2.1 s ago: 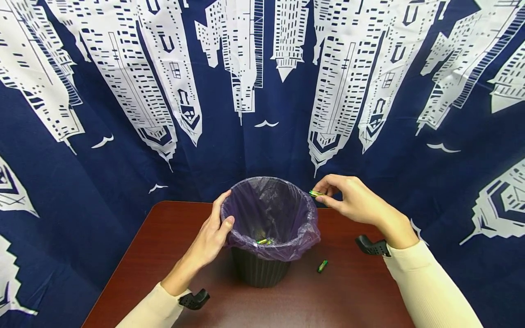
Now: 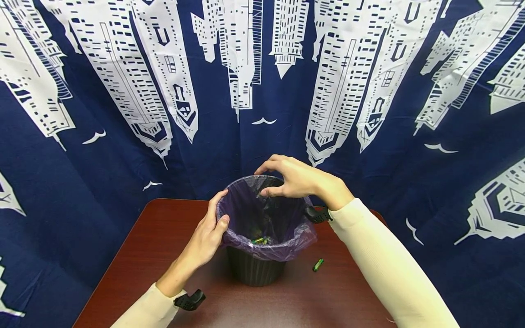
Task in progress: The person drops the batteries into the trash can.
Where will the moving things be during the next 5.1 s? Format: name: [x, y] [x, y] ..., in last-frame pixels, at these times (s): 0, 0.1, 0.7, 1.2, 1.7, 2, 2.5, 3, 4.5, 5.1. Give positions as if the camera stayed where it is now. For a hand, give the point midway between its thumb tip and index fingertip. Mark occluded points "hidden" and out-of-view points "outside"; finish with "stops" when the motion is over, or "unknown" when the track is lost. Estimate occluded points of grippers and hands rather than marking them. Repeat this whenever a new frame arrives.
right hand: [265, 185] [266, 185] [280, 188] [296, 190] [312, 194] [320, 201] [324, 223] [323, 247] [323, 269] [323, 268]

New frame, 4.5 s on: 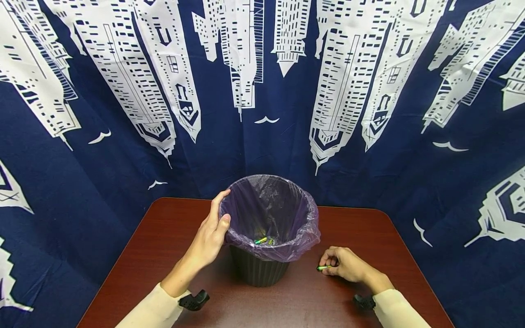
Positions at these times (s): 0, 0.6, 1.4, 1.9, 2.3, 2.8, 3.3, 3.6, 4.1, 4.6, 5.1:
green and yellow battery: [323, 268] [323, 267] [326, 261] [328, 249] [330, 240] [332, 228] [334, 211] [329, 201] [311, 187] [286, 184] [272, 187]
right hand: [327, 270] [327, 269] [330, 262] [332, 252] [336, 243] [337, 232] [340, 217] [334, 204] [316, 192] [292, 187] [278, 189]

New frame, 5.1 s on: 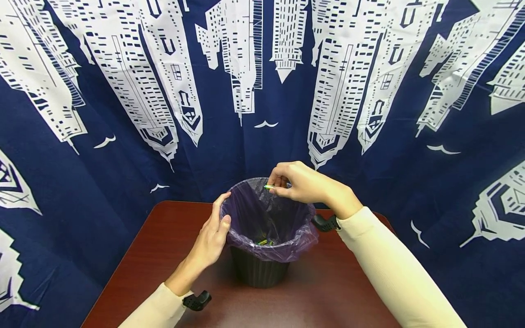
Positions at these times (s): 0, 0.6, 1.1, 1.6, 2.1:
green and yellow battery: [270, 188] [266, 216] hidden hidden hidden
right hand: [277, 191] [270, 190] [274, 192] [286, 196] [309, 200]

